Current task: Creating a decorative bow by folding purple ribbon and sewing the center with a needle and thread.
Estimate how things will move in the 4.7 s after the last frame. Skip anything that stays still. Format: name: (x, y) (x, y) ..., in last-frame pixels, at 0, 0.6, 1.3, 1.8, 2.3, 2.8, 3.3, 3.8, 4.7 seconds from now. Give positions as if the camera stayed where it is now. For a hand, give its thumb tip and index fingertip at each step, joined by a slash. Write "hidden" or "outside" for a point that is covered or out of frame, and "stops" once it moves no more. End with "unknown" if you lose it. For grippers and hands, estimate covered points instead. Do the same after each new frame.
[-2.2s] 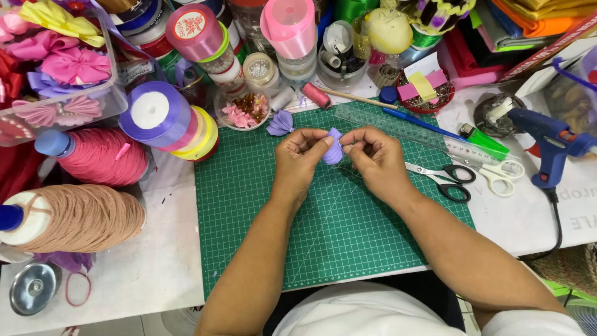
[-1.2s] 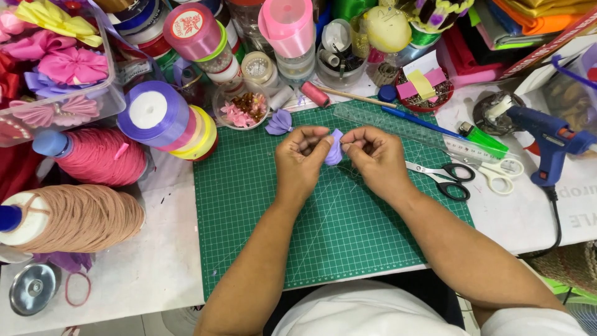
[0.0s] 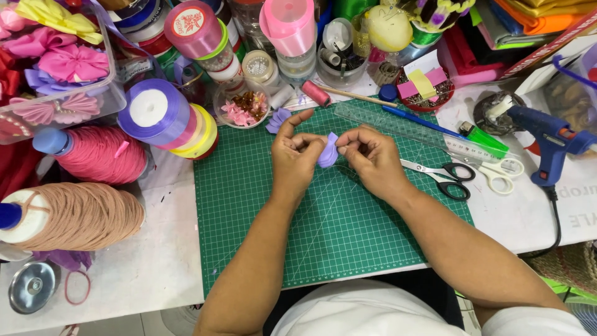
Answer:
folded purple ribbon piece: (328, 152) (328, 152) (323, 141) (327, 141) (321, 138) (341, 164) (340, 164) (327, 154) (338, 163)
sewing needle with white thread: (338, 147) (337, 147) (343, 142) (340, 145) (339, 142) (352, 152) (351, 154) (337, 162) (348, 152)
left hand: (324, 141)/(314, 111) (324, 142)/(312, 110) (316, 129)/(294, 106) (323, 130)/(296, 101) (315, 126)/(286, 100) (352, 162)/(337, 117) (344, 155)/(329, 114) (331, 141)/(308, 109) (342, 156)/(327, 111)
right hand: (340, 146)/(338, 142) (338, 149)/(336, 144) (348, 134)/(347, 130) (339, 149)/(339, 146) (346, 146)/(342, 138) (348, 148)/(344, 145) (347, 146)/(345, 150) (339, 159)/(340, 141) (346, 155)/(345, 150)

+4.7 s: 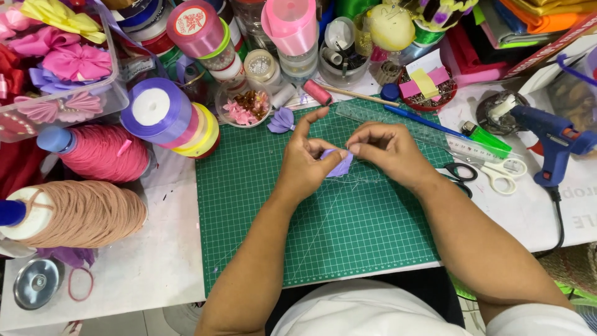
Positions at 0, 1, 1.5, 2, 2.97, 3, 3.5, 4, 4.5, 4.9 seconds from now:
folded purple ribbon piece: (339, 162) (333, 181) (328, 180) (328, 168) (316, 135) (316, 135) (316, 137) (324, 149) (333, 166) (330, 129)
sewing needle with white thread: (349, 151) hidden hidden hidden (334, 140) (334, 140) (333, 144) (348, 147) (345, 157) (352, 136)
left hand: (343, 155)/(328, 110) (342, 177)/(341, 125) (334, 176)/(336, 119) (334, 161)/(328, 111) (334, 143)/(307, 104) (333, 144)/(306, 104) (332, 144)/(302, 104) (338, 159)/(317, 112) (344, 184)/(341, 122) (332, 150)/(310, 104)
right hand: (346, 154)/(345, 149) (505, 35)/(508, 54) unknown

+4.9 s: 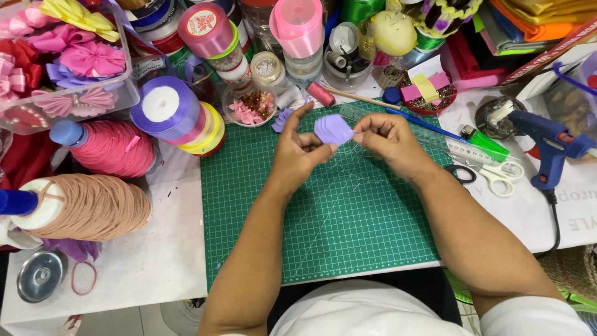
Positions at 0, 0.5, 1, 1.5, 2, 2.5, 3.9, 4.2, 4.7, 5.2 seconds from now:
folded purple ribbon piece: (333, 130) (334, 127) (326, 131) (323, 133) (319, 128) (326, 131) (335, 118) (335, 117) (338, 119) (339, 120)
sewing needle with white thread: (354, 136) (349, 137) (344, 139) (342, 142) (340, 141) (342, 142) hidden hidden hidden hidden
left hand: (335, 150)/(314, 105) (339, 141)/(329, 120) (343, 142)/(333, 128) (339, 144)/(329, 116) (331, 140)/(313, 104) (336, 146)/(311, 100) (336, 131)/(328, 128) (335, 130)/(329, 127) (337, 132)/(320, 114) (340, 137)/(321, 111)
right hand: (352, 138)/(350, 137) (347, 134)/(346, 133) (342, 140)/(340, 138) (344, 141)/(342, 139) (347, 142)/(344, 139) (344, 146)/(342, 144) (339, 132)/(341, 131) (342, 132)/(344, 131) (338, 132)/(340, 131) (344, 134)/(347, 133)

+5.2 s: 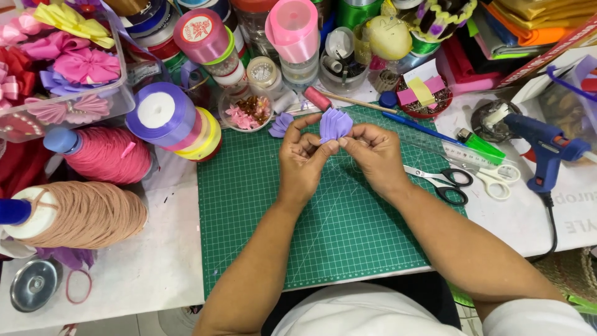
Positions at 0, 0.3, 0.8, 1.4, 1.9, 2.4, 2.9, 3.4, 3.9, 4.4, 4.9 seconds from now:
left hand: (336, 142)/(317, 116) (336, 139)/(329, 137) (331, 136)/(332, 134) (329, 137)/(330, 137) (335, 138)/(320, 126) (321, 135)/(296, 114) (321, 132)/(315, 117) (325, 135)/(321, 122) (332, 137)/(329, 125) (342, 145)/(327, 120) (342, 145)/(313, 117)
right hand: (340, 139)/(343, 138) (335, 135)/(339, 135) (335, 136)/(338, 136) (335, 137)/(338, 138) (335, 133)/(333, 133) (332, 144)/(328, 142) (331, 149)/(326, 147) (333, 144)/(333, 136) (332, 138)/(335, 142) (344, 143)/(345, 140) (346, 138)/(347, 135)

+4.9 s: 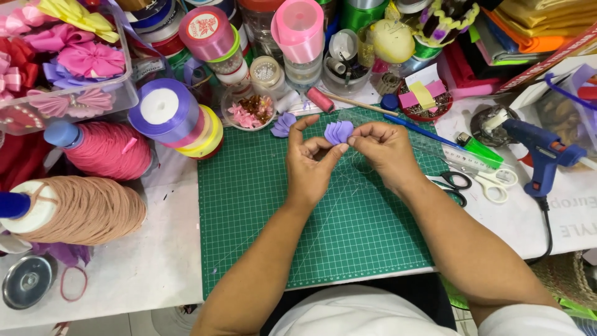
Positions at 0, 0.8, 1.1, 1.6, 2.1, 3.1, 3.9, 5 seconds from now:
folded purple ribbon piece: (339, 133) (337, 127) (336, 128) (338, 129) (335, 129) (337, 129) (327, 125) (330, 126)
left hand: (345, 146)/(317, 117) (342, 142)/(309, 112) (341, 142)/(311, 113) (342, 143)/(304, 107) (340, 143)/(309, 114) (341, 143)/(323, 120) (334, 139)/(309, 123) (338, 139)/(308, 116)
right hand: (349, 139)/(351, 136) (347, 140)/(347, 135) (345, 140)/(347, 136) (349, 143)/(349, 142) (339, 141)/(341, 138) (344, 144)/(346, 141) (337, 138)/(339, 133) (347, 136)/(345, 133)

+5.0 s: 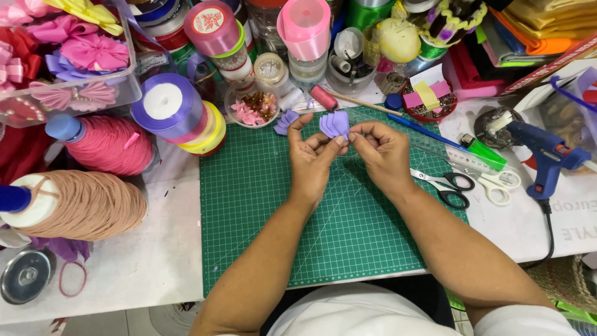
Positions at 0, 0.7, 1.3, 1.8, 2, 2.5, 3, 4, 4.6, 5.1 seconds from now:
folded purple ribbon piece: (334, 124) (335, 127) (333, 130) (331, 128) (333, 127) (338, 129) (336, 131) (334, 132) (330, 134) (331, 136)
right hand: (351, 134)/(349, 132) (350, 140)/(349, 135) (349, 140)/(348, 138) (348, 138)/(343, 135) (351, 137)/(348, 133) (352, 138)/(348, 135) (350, 141)/(347, 139) (352, 145)/(350, 139) stops

